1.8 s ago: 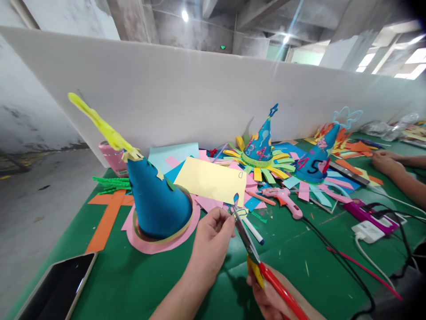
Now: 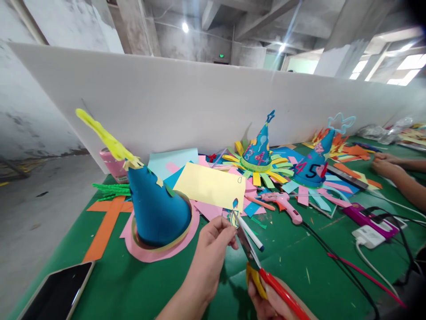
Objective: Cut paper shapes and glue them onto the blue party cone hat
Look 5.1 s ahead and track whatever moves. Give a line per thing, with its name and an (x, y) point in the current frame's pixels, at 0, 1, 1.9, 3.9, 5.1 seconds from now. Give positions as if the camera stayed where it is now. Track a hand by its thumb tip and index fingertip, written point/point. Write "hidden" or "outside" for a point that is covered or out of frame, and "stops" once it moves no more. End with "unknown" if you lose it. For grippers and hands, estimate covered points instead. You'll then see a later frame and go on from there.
small yellow paper cutout: (234, 218) (233, 217) (233, 218) (234, 224) (238, 227)
left hand: (235, 229)/(233, 238) (235, 223)/(231, 233) (235, 224)/(232, 234) (232, 221)/(229, 230) (236, 225)/(233, 236)
right hand: (261, 286)/(243, 297) (262, 285)/(251, 299) (265, 287)/(247, 302) (269, 294)/(253, 308) unknown

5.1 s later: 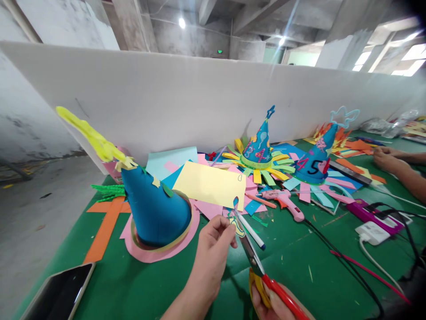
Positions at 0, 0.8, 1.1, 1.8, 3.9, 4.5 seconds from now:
scissors with red and yellow handles: hidden (261, 274) (264, 268) (271, 255) hidden (263, 270)
small yellow paper cutout: (238, 228) (239, 230) (239, 231) (243, 235) (235, 229) (235, 228)
left hand: (236, 225)/(232, 236) (239, 227)/(235, 238) (238, 226)/(234, 237) (243, 230)/(238, 241) (237, 229)/(233, 237) (238, 227)/(236, 236)

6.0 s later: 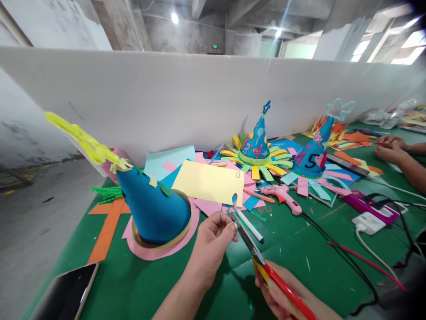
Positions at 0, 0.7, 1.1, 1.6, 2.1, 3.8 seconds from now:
small yellow paper cutout: (232, 225) (228, 225) (227, 221) (229, 217) (230, 219) (237, 228)
right hand: (266, 276)/(261, 289) (270, 281)/(270, 292) (269, 281)/(276, 293) (267, 285)/(278, 297) (275, 286)/(277, 306) unknown

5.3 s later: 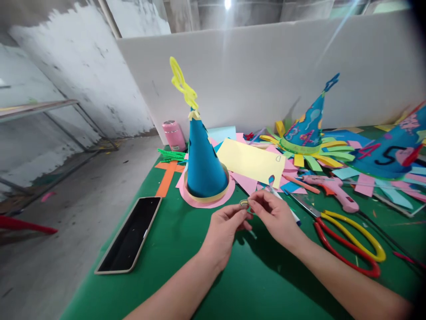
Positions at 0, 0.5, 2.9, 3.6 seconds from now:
small yellow paper cutout: (244, 204) (247, 211) (230, 205) (203, 187)
pink hot glue gun: (331, 187) (331, 187) (331, 187) (341, 181)
left hand: (249, 211)/(251, 209) (245, 214)/(246, 217) (231, 208)/(228, 210) (200, 190)/(199, 191)

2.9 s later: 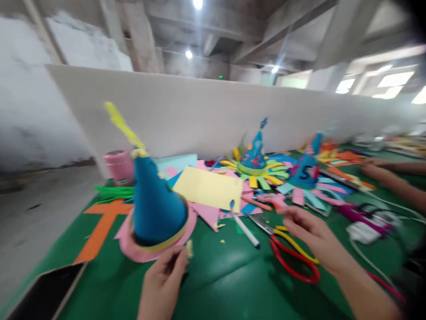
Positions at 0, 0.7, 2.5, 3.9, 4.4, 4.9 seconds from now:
small yellow paper cutout: (190, 249) (156, 233) (201, 293) (173, 269) (172, 268) (174, 271)
blue cone hat with yellow topper: (155, 204) (158, 203) (180, 221) stops
pink hot glue gun: (276, 202) (286, 200) (273, 226) (241, 242) (232, 240) (234, 239)
left hand: (190, 253)/(189, 256) (150, 239)/(150, 239) (192, 300)/(201, 300) (163, 279)/(171, 277) stops

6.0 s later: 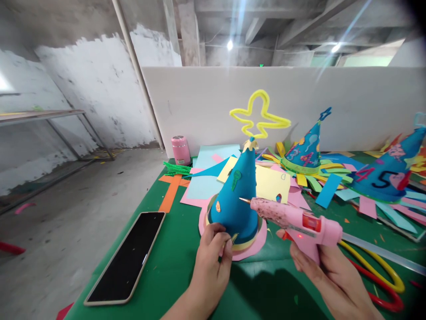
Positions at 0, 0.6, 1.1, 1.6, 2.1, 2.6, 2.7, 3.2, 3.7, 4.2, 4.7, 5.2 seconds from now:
pink hot glue gun: (301, 224) (296, 228) (302, 220) (306, 220) (304, 221) (306, 222) (306, 219) (302, 227) (308, 221) (309, 213) (368, 200) (339, 217)
right hand: (298, 255)/(291, 239) (296, 262)/(287, 237) (298, 252)/(290, 235) (302, 253)/(292, 238) (299, 254)/(290, 240) (303, 257)/(294, 239) (302, 252)/(295, 237) (300, 256)/(292, 243) (306, 255)/(296, 238) (304, 243)/(301, 239) (362, 219)/(364, 229) (349, 229)/(348, 226)

